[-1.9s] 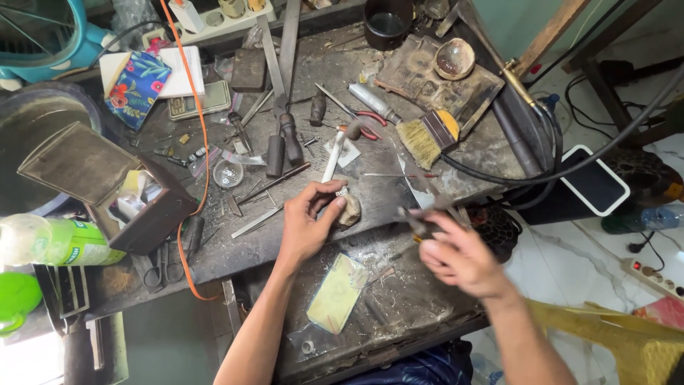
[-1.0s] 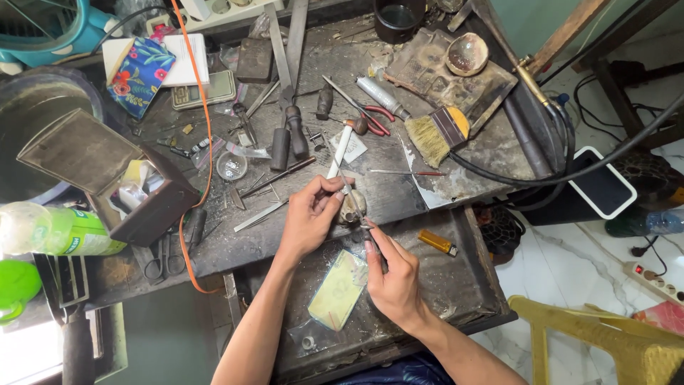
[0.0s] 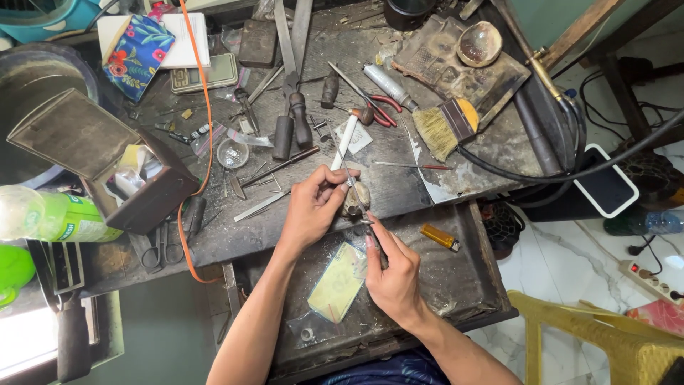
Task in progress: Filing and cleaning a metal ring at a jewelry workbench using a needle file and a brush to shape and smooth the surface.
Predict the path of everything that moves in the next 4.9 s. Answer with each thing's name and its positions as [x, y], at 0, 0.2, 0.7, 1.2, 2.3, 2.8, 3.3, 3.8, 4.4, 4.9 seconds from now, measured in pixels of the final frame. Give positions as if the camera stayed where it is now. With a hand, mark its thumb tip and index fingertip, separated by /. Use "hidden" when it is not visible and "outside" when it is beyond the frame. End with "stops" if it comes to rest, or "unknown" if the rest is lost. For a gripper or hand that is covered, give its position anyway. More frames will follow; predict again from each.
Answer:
jeweler's saw with dark handle: [359, 201] [357, 199] [358, 200] [361, 205] [366, 187] [366, 188] [380, 221] [371, 194] [370, 210] [368, 211]
right hand: [369, 239]/[370, 216] [369, 239]/[370, 216] [369, 240]/[370, 214] [370, 239]/[371, 217] [376, 239]/[372, 217] [374, 246]/[375, 222] [387, 271]/[389, 252] [376, 251]/[377, 227] [376, 261]/[378, 239] [373, 263]/[375, 240]

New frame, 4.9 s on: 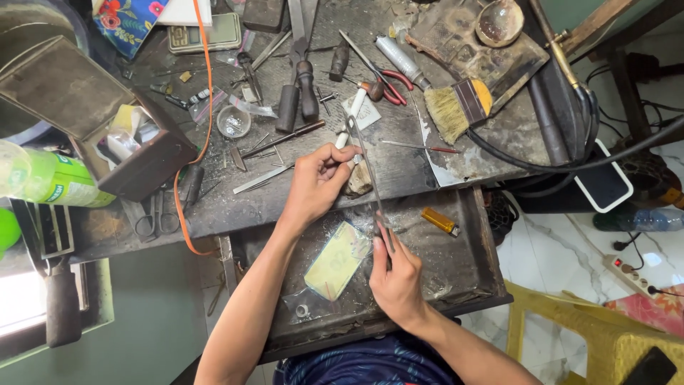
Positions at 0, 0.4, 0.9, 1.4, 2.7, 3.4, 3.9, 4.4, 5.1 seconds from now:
jeweler's saw with dark handle: [373, 190] [376, 199] [400, 189] [428, 184] [422, 185] [422, 186] [392, 185] [376, 189] [377, 178]
left hand: [348, 166]/[344, 171] [348, 166]/[348, 170] [349, 166]/[348, 170] [351, 167]/[350, 165] [359, 171]/[352, 142] [357, 167]/[363, 157] [352, 165]/[360, 160] [354, 163]/[358, 163] [358, 165]/[356, 144]
right hand: [375, 243]/[378, 220] [378, 253]/[380, 231] [390, 253]/[395, 230] [410, 239]/[413, 222] [405, 238]/[407, 221] [403, 239]/[407, 221] [398, 243]/[398, 214] [389, 232]/[390, 209] [394, 231]/[391, 208]

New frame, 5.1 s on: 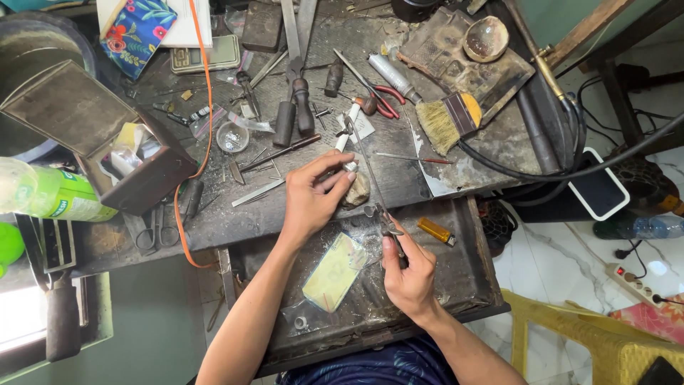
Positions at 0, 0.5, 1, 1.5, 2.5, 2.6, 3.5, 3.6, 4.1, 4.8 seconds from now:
jeweler's saw with dark handle: [372, 189] [375, 190] [374, 194] [369, 190] [366, 190] [366, 189] [358, 193] [358, 193] [363, 203] [377, 194]
left hand: [353, 177]/[351, 157] [352, 173]/[353, 158] [353, 173]/[357, 166] [355, 175]/[354, 172] [355, 175]/[352, 176] [356, 175]/[352, 176] [356, 175]/[352, 177] [357, 176]/[353, 178] [348, 178]/[344, 185] [352, 175]/[352, 180]
right hand: [390, 241]/[386, 219] [392, 238]/[382, 228] [391, 236]/[386, 213] [385, 233]/[382, 210] [382, 237]/[378, 213] [381, 236]/[377, 214] [378, 237]/[375, 213] [379, 237]/[376, 214] [379, 251]/[381, 226] [388, 246]/[390, 222]

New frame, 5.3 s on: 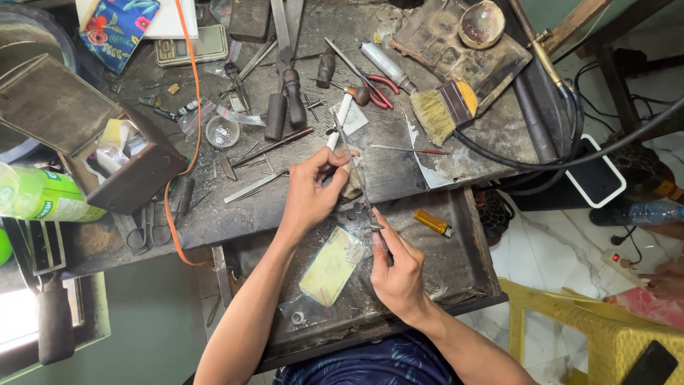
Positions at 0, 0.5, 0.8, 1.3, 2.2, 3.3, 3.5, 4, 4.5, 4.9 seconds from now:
jeweler's saw with dark handle: [362, 188] [367, 203] [362, 190] [370, 207] [364, 193] [383, 203] [420, 172] [407, 142] [394, 148] [401, 144]
left hand: [348, 166]/[344, 173] [348, 165]/[343, 174] [348, 166]/[344, 173] [346, 168]/[344, 176] [347, 168]/[343, 175] [342, 170]/[340, 176] [346, 169]/[345, 171] [349, 170]/[347, 170] [350, 173]/[338, 161] [349, 171]/[339, 159]
right hand: [375, 237]/[375, 213] [380, 253]/[382, 228] [374, 242]/[377, 215] [378, 260]/[382, 237] [373, 247]/[377, 221] [381, 258]/[386, 234] [406, 230]/[411, 199] [397, 197]/[400, 173] [388, 198]/[388, 175] [392, 199]/[391, 178]

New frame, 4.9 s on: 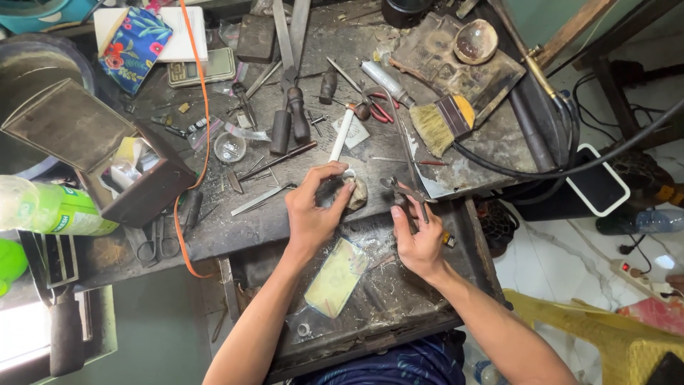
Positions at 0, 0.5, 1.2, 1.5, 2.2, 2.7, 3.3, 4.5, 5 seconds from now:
jeweler's saw with dark handle: [402, 157] [402, 157] [403, 157] [402, 157] [372, 201] [365, 215] stops
left hand: [352, 183]/[343, 171] [347, 185]/[347, 162] [348, 183]/[351, 166] [350, 183]/[347, 172] [343, 183]/[346, 181] [342, 185]/[335, 190] stops
right hand: [394, 210]/[393, 190] [396, 209]/[397, 192] [397, 211]/[398, 191] [397, 215]/[396, 200] [391, 253]/[390, 230] [382, 257]/[382, 231] stops

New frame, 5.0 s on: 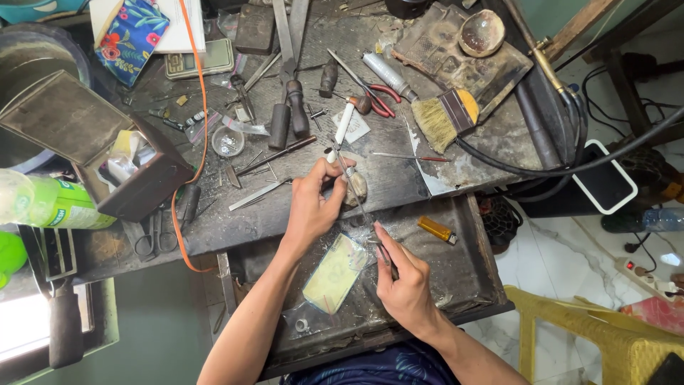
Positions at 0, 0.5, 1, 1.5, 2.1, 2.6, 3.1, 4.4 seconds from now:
jeweler's saw with dark handle: [362, 212] [356, 210] [349, 194] [351, 184] [370, 209] [368, 197] [385, 202] [385, 204]
right hand: [381, 254]/[379, 226] [379, 251]/[377, 227] [380, 248]/[376, 223] [375, 232]/[369, 206] [386, 261]/[392, 242] [382, 251]/[383, 227] [396, 264]/[394, 240] [397, 265]/[392, 246]

